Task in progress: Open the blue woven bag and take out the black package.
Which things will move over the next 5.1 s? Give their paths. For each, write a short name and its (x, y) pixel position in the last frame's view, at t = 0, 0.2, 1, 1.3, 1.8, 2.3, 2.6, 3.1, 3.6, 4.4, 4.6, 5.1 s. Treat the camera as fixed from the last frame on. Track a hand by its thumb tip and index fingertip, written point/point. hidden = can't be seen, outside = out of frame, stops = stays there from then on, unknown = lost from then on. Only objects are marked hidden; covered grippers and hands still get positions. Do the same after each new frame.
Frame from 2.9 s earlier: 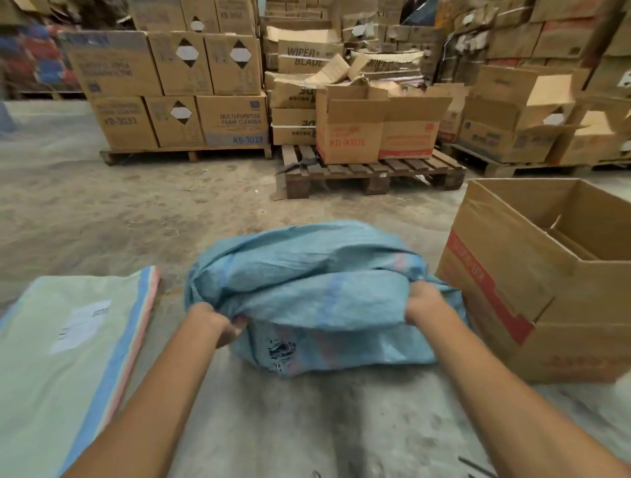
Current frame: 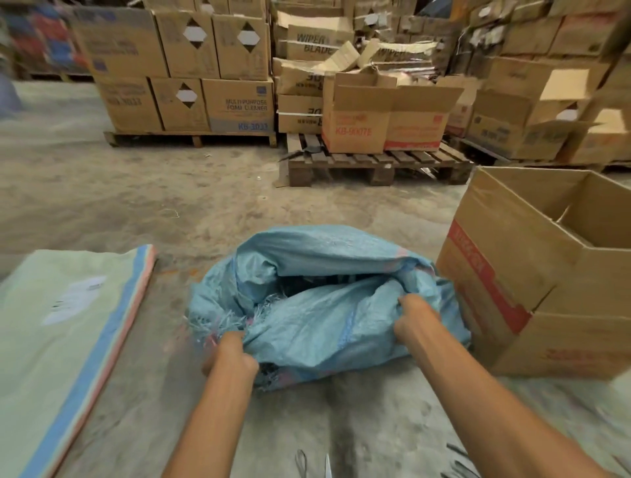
blue woven bag: hidden (315, 285) (324, 309) (316, 292) (320, 309) (328, 322) (325, 328) (337, 287) (334, 314) (330, 275) (319, 265) (312, 313)

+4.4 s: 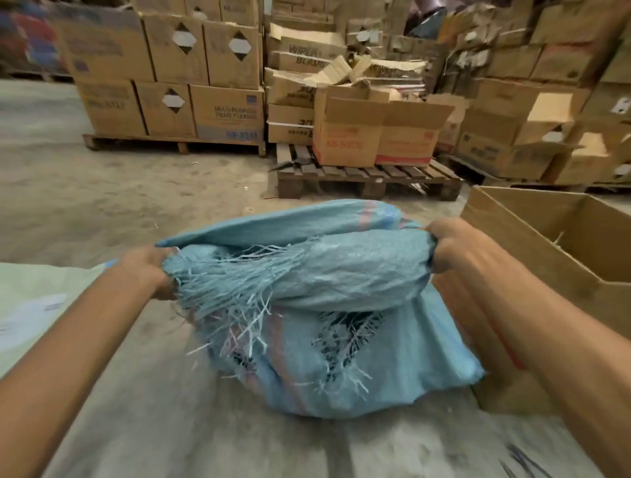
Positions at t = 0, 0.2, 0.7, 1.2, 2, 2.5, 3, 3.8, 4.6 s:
blue woven bag: (320, 306) (309, 297) (301, 351) (298, 366) (287, 366) (297, 369) stops
flat black package with orange mark: hidden hidden hidden hidden hidden (228, 396) (230, 403) (228, 396) (251, 352)
flat black package with torn label: hidden hidden hidden (306, 349) (306, 349) (306, 349) (295, 381) (295, 386) (327, 281)
left hand: (193, 263)/(194, 259) (147, 238)/(160, 237) (180, 305)/(189, 313) (256, 310)/(241, 294) (249, 343)/(242, 325) (206, 421)/(228, 355) (257, 375)/(251, 351) (231, 363)/(234, 343) (277, 289)/(260, 286)
right hand: (427, 240)/(416, 232) (431, 232)/(424, 224) (415, 312)/(407, 318) (350, 294)/(355, 290) (331, 376)/(331, 374) (345, 396)/(356, 339) (313, 350)/(340, 350) (280, 387)/(310, 350) (331, 287)/(329, 233)

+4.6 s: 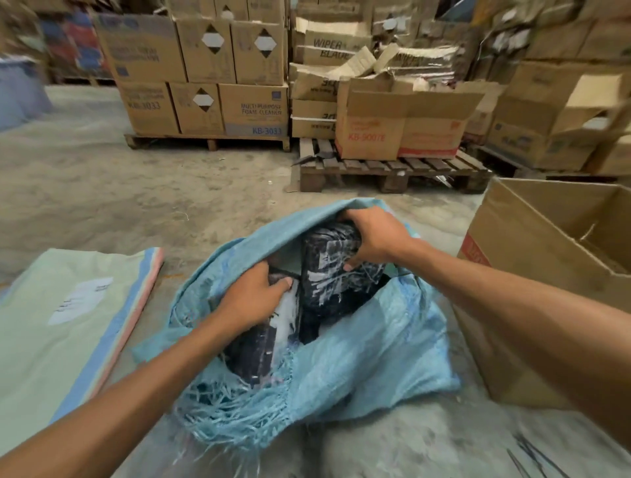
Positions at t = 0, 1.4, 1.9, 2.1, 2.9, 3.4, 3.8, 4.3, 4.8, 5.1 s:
flat black package with orange mark: (268, 330) outside outside outside outside stops
flat black package with torn label: (337, 268) outside outside outside outside stops
flat black package with white barcode label: hidden hidden hidden hidden hidden (264, 352) (258, 353) (247, 334) (228, 316) (211, 346)
flat black package with wide pinkish label: hidden hidden hidden hidden (287, 323) (275, 327) (271, 329) (275, 306) (269, 308) (260, 327)
left hand: (291, 274)/(276, 271) outside outside outside (284, 362)/(276, 370) (268, 369)/(232, 356) (248, 385)/(228, 353) (239, 342)/(244, 301) (231, 337)/(221, 300) (239, 338)/(231, 298)
right hand: (342, 274)/(342, 224) outside/(14, 427) outside outside (328, 333)/(315, 335) (279, 337)/(292, 315) (290, 331)/(286, 316) (280, 318)/(290, 297) (278, 326)/(279, 306) (289, 343)/(275, 313)

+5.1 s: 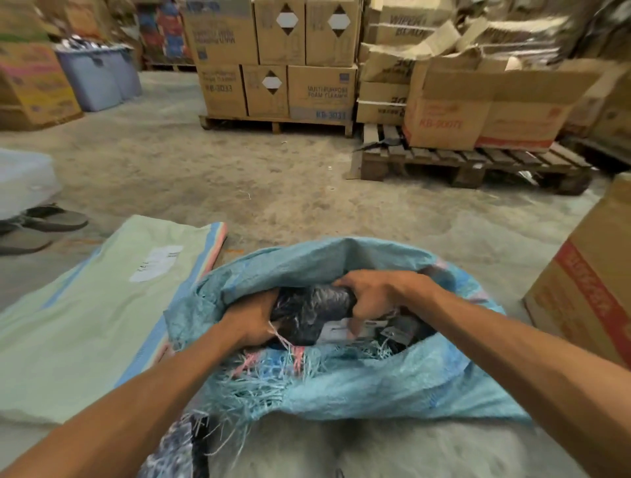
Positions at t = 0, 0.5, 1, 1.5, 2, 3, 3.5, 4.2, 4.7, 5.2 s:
flat black package with white barcode label: (271, 325) (312, 341) (283, 331) outside outside outside outside stops
flat black package with wide pinkish label: (320, 313) (410, 274) (443, 270) (184, 260) outside outside outside stops
small black wrapped bundle: hidden hidden hidden hidden hidden hidden hidden (396, 374) (367, 373) (327, 353)
black cylindrical package: hidden hidden hidden hidden hidden hidden hidden hidden (437, 397) (395, 352)
left hand: (295, 320)/(289, 279) (338, 320)/(328, 299) (291, 328)/(284, 289) outside outside outside (172, 373)/(181, 376) (424, 395)/(397, 384) (390, 380)/(369, 367) (344, 381)/(329, 350)
right hand: (347, 335)/(333, 300) (438, 262)/(419, 245) (471, 267)/(450, 240) (213, 227)/(212, 195) outside (136, 465)/(172, 444) (286, 334)/(294, 342) (408, 372)/(413, 350) (451, 409)/(435, 374) (429, 422)/(389, 337)

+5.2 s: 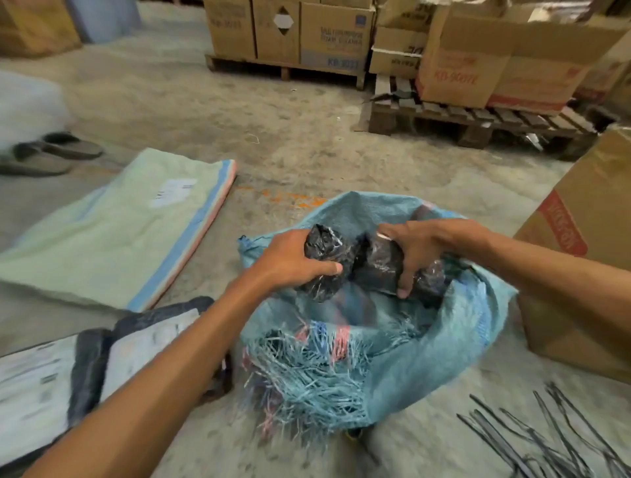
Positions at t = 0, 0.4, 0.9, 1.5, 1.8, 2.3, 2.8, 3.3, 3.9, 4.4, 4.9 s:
small black wrapped bundle: (327, 261) (57, 295) outside outside stops
black cylindrical package: (385, 264) (220, 257) outside outside stops
small round black wrapped bundle: hidden hidden hidden hidden hidden (391, 219) (394, 212) (405, 205) (247, 122) outside outside
black cylindrical package with white label: hidden hidden hidden hidden hidden (415, 224) (412, 219) (428, 233) (314, 173) (103, 324) (180, 445)
left hand: (342, 268)/(331, 250) (91, 288)/(69, 265) outside (140, 373)/(114, 369) (378, 297)/(362, 315) (385, 238)/(372, 225) (396, 233)/(383, 218) (399, 224)/(392, 213) (250, 133)/(228, 146) outside outside
right hand: (406, 304)/(381, 250) (203, 308)/(201, 233) outside/(145, 431) (245, 380)/(223, 366) (393, 291)/(393, 294) (424, 234)/(422, 225) (400, 237)/(412, 210) (409, 223)/(438, 212) (299, 176)/(314, 182) (102, 348)/(127, 276) outside/(192, 395)

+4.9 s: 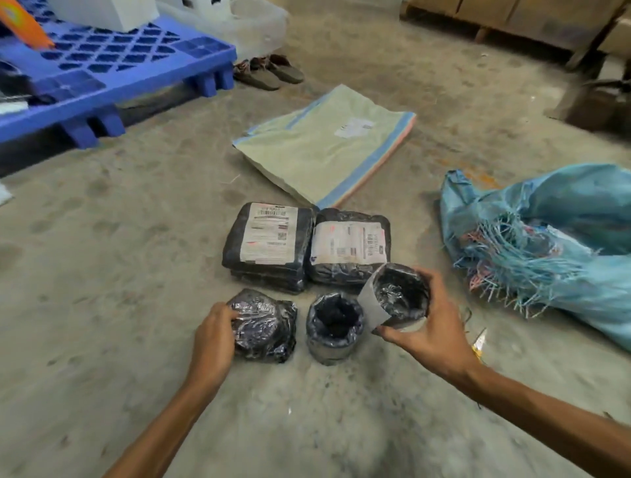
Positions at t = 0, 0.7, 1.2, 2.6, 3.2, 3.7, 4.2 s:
small round black wrapped bundle: (253, 323) (288, 318) hidden hidden hidden hidden hidden
black cylindrical package with white label: (396, 298) (392, 329) hidden hidden hidden hidden hidden
black package with white label: (565, 254) (565, 254) (565, 254) (585, 257) (573, 259) (590, 221) (589, 204)
square black package with torn label: hidden hidden hidden (616, 286) (630, 287) outside outside
left hand: (228, 311)/(243, 319) (411, 224)/(419, 195) outside/(628, 248) (596, 269)/(531, 245) (589, 238)/(530, 230) (604, 224)/(581, 214) (605, 200)/(577, 188)
right hand: (373, 333)/(402, 273) (441, 311)/(450, 251) outside outside outside outside outside

